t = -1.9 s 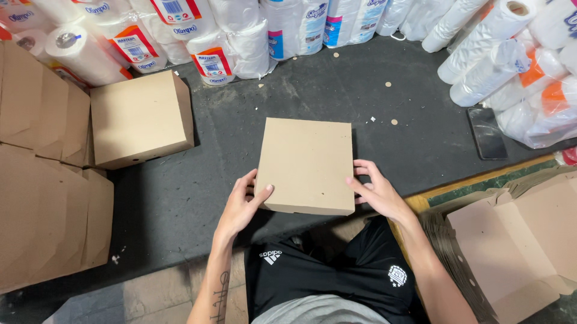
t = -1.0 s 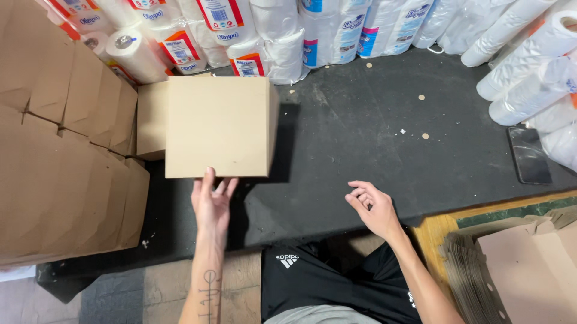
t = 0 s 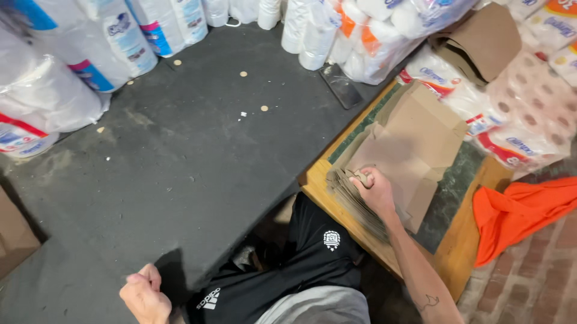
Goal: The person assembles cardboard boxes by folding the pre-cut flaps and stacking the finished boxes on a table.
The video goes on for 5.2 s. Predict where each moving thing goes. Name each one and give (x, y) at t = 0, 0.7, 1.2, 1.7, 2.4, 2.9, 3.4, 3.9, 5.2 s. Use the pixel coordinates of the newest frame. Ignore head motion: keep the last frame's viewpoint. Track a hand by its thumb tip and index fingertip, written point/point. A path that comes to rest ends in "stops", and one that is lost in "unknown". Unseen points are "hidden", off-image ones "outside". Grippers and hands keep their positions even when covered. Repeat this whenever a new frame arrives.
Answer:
fold-up brown cardboard box: (408, 153) (438, 129) hidden hidden (195, 189) (212, 173) (206, 171) (201, 175) (173, 198)
left hand: (128, 280)/(150, 300) (185, 249)/(186, 263) (182, 254)/(181, 246) (163, 273)/(145, 256) (216, 231)/(217, 222) (223, 202)/(230, 198) (230, 199)/(233, 196) (157, 260)/(153, 248) (152, 263)/(155, 250)
right hand: (353, 180)/(362, 178) (466, 139)/(474, 129) unknown

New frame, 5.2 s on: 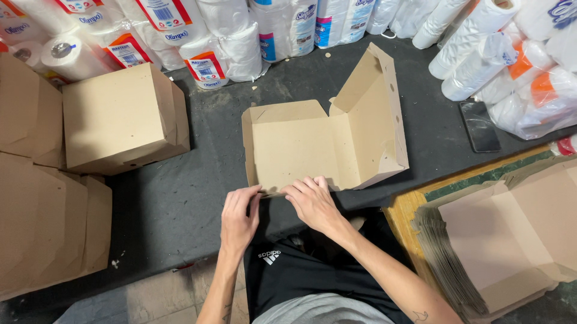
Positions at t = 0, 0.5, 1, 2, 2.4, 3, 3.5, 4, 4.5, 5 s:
fold-up brown cardboard box: (332, 144) (295, 164) (293, 138) (304, 135) (321, 141) (317, 138) (315, 135) (303, 116) (304, 112) (309, 112)
left hand: (255, 198)/(262, 189) (230, 197)/(246, 189) (292, 198)/(288, 191) (298, 201)/(302, 181) (288, 192)/(288, 191) (300, 184)/(302, 189) (292, 192)/(293, 179) (254, 221)/(261, 206) (319, 215)/(326, 206) (276, 204)/(276, 200)
right hand: (286, 197)/(285, 195) (307, 233)/(306, 237) (334, 241)/(336, 215) (387, 196)/(383, 188) (360, 199)/(359, 190) (325, 183)/(328, 183) (315, 186)/(314, 186) (327, 159)/(326, 152) (335, 221)/(327, 189) (364, 189)/(362, 187)

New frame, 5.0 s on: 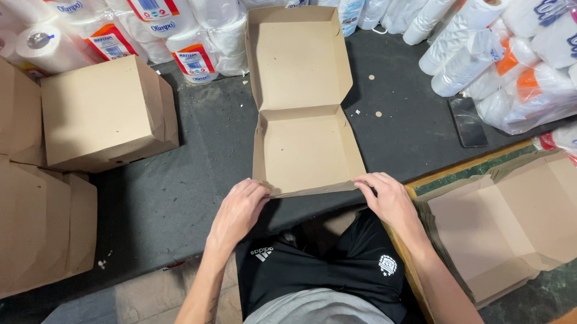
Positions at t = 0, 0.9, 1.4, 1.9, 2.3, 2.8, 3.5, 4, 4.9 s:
fold-up brown cardboard box: (301, 108) (302, 106) (300, 107) (302, 107) (306, 106) (310, 152) (310, 153) (226, 133) (137, 105)
left hand: (268, 201)/(268, 197) (273, 195)/(275, 191) (271, 196)/(275, 186) (267, 201)/(274, 196) (267, 199)/(274, 194) (250, 193)/(250, 174) (272, 194)/(262, 171) (182, 190)/(170, 175) (178, 167)/(168, 169)
right hand: (357, 186)/(354, 183) (345, 187)/(341, 185) (349, 190)/(345, 176) (340, 114)/(349, 97) (356, 120)/(356, 106) (375, 134)/(362, 128) (348, 146)/(348, 132) (343, 162)/(343, 167) (368, 247)/(390, 257)

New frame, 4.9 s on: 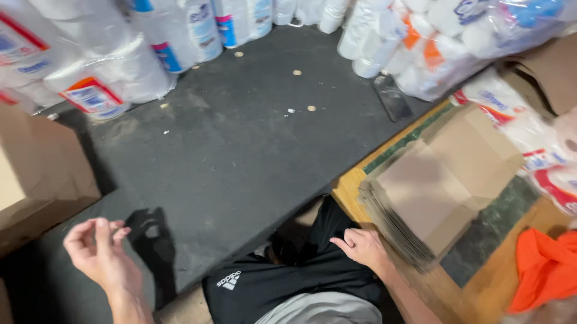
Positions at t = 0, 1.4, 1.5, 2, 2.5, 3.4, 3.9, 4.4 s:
flat brown cardboard box blank: (446, 176) (469, 175) (467, 175) (466, 177) (463, 175) (465, 170) (550, 149) (381, 134)
left hand: (103, 222)/(91, 228) (263, 216)/(261, 216) (264, 216)/(262, 219) (264, 219)/(261, 220) (264, 220)/(262, 220) (269, 219)/(266, 221) (267, 222)/(267, 223) (259, 226)/(259, 229)
right hand: (334, 239)/(356, 243) (407, 215)/(405, 212) (405, 215)/(405, 212) (406, 213)/(406, 206) (409, 210)/(408, 205) (422, 211)/(430, 202) outside (548, 281)/(527, 225)

